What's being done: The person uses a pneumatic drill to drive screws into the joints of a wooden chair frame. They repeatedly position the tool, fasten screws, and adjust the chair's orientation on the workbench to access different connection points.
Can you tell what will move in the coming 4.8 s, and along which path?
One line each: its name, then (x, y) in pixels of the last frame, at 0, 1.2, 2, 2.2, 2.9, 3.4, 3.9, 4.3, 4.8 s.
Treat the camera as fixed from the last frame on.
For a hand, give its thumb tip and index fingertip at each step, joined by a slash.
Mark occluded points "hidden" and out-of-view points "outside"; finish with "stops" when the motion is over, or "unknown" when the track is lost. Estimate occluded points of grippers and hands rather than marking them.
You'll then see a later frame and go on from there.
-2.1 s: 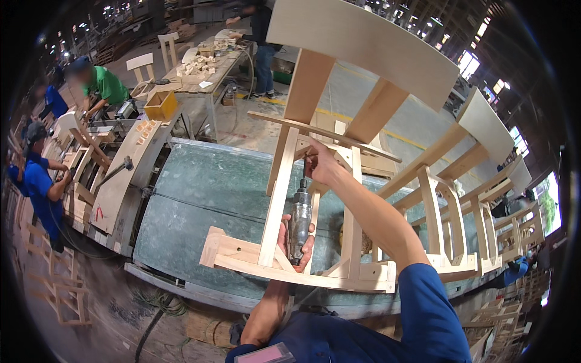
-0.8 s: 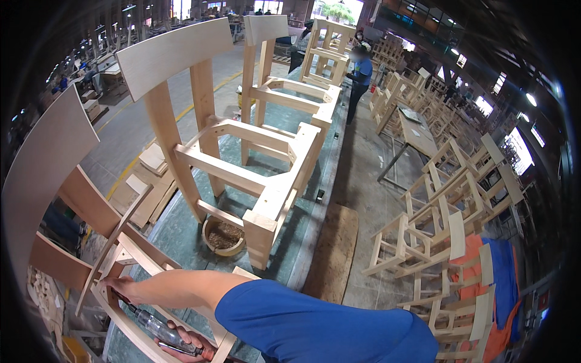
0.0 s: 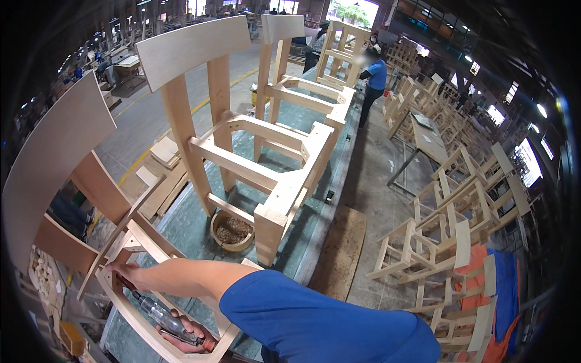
pneumatic drill: (163, 317) outside outside (291, 359) (305, 334) (298, 339) (296, 330) (304, 338) (309, 339)
wooden chair frame: (141, 277) (168, 346) stops
left hand: (165, 332)/(165, 321) outside outside (291, 359)/(281, 354) (291, 346)/(292, 334) (287, 350)/(288, 339) (281, 341)/(282, 330) (289, 348)/(292, 336) (295, 348)/(298, 338)
right hand: (106, 264)/(114, 274) (112, 263)/(123, 266) (153, 288)/(150, 294) (232, 329)/(234, 336) (264, 340)/(267, 342) outside outside outside outside

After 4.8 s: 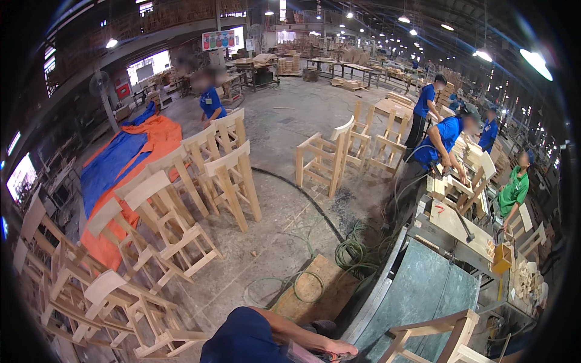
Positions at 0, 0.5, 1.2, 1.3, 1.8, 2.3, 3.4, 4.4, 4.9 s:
pneumatic drill: (341, 357) (350, 359) (338, 359) (338, 359) (340, 362) (339, 356) (345, 350) (369, 325) (391, 283)
wooden chair frame: (463, 349) (463, 349) (463, 349) (463, 349) (463, 349) (463, 349) (463, 349) outside outside
left hand: (359, 353)/(351, 359) (367, 356)/(360, 362) (358, 358)/(359, 360) (355, 359)/(356, 360) (358, 361)/outside (358, 355)/(357, 359) (361, 349)/(359, 352) (377, 318)/(376, 322) (404, 281)/(402, 287)
right hand: (360, 319)/(353, 324) (362, 342)/(354, 348) outside outside outside outside outside outside outside

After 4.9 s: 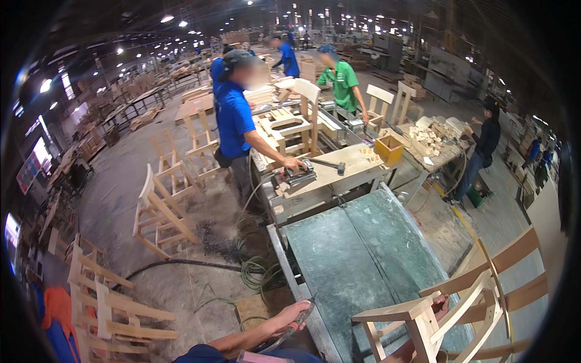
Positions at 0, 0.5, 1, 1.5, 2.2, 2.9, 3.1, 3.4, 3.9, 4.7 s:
pneumatic drill: (300, 318) (317, 302) (329, 287) (319, 283) (304, 286) (315, 292) (318, 294) (315, 294) (293, 291) outside
wooden chair frame: (463, 313) (463, 317) (468, 303) (465, 329) (464, 324) (470, 307) (466, 303) (459, 302) (450, 308) (450, 308)
left hand: (309, 305)/(314, 307) (327, 292)/(332, 295) (338, 278)/(341, 280) (325, 273)/(330, 274) (313, 275)/(317, 276) (325, 281)/(328, 281) (330, 284)/(333, 285) (325, 283)/(329, 285) (298, 298)/(301, 288) outside
right hand: (448, 305)/(446, 300) (456, 300)/(455, 297) (444, 268)/(439, 268) (458, 317)/(458, 314) (462, 310)/(461, 308) (447, 300)/(445, 300) (443, 305)/(441, 305) (433, 317)/(431, 318) (371, 335)/(370, 337) (440, 346)/(431, 345)

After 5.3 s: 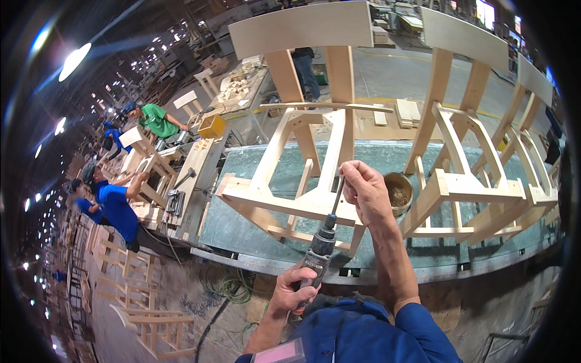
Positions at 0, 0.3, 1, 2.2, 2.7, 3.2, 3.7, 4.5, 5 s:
pneumatic drill: (317, 257) (313, 249) (297, 176) (300, 98) (299, 120) (306, 130) (307, 131) (318, 146) (319, 150)
left hand: (311, 293)/(313, 275) (312, 288)/(312, 270) (230, 162)/(296, 140) (290, 62)/(305, 79) (298, 88)/(303, 101) (305, 100)/(312, 113) (308, 103)/(314, 119) (327, 125)/(328, 136) (329, 130)/(329, 138)
right hand: (347, 165)/(340, 173) (368, 160)/(348, 164) (348, 109)/(344, 118) (312, 217)/(311, 218) (327, 221)/(323, 219) (326, 225)/(327, 224) (327, 229)/(330, 225) (324, 239)/(329, 229) (319, 237)/(323, 228)

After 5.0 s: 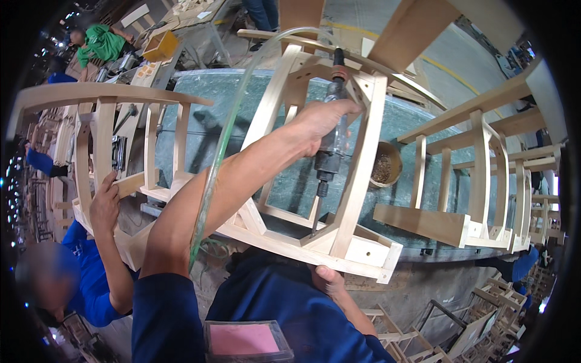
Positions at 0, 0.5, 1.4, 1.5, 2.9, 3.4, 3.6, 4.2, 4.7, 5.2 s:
pneumatic drill: (333, 134) (330, 111) outside (289, 360) (334, 93) (322, 102) (315, 107) (313, 118) (321, 121) (358, 175)
wooden chair frame: (318, 145) (346, 147) (352, 351) (352, 351) (336, 161) (347, 161) (344, 158) (326, 152) (315, 155) (311, 145)
left hand: (358, 109)/(351, 118) (358, 80)/(348, 90) unknown
right hand: (319, 270)/(317, 241) (308, 248)/(315, 234) (310, 284)/(302, 270) (310, 285)/(302, 272) (253, 242)/(253, 216) (246, 244)/(249, 234) (245, 245)/(249, 232) (246, 246)/(248, 230) (249, 242)/(252, 223) (294, 247)/(290, 238)

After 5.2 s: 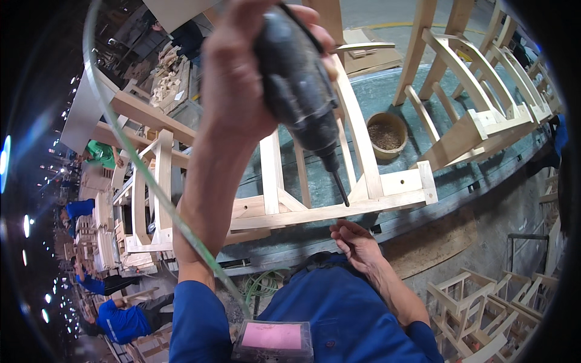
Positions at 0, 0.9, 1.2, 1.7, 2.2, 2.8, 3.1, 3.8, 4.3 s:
pneumatic drill: (295, 82) (149, 215) (146, 216) (153, 199) (313, 110) (373, 74) (268, 97) (262, 100) (222, 100)
left hand: outside/(306, 6) (65, 212)/(101, 143) (76, 215)/(107, 152) (118, 201)/(135, 156) (308, 157)/(228, 83) (144, 263)/(252, 177) (257, 250)/(233, 106) (190, 151)/(230, 78) (217, 134)/(223, 127)
right hand: (344, 228)/(338, 224) (350, 227)/(343, 216) (365, 212)/(351, 203) (376, 149)/(359, 138) outside outside outside unknown

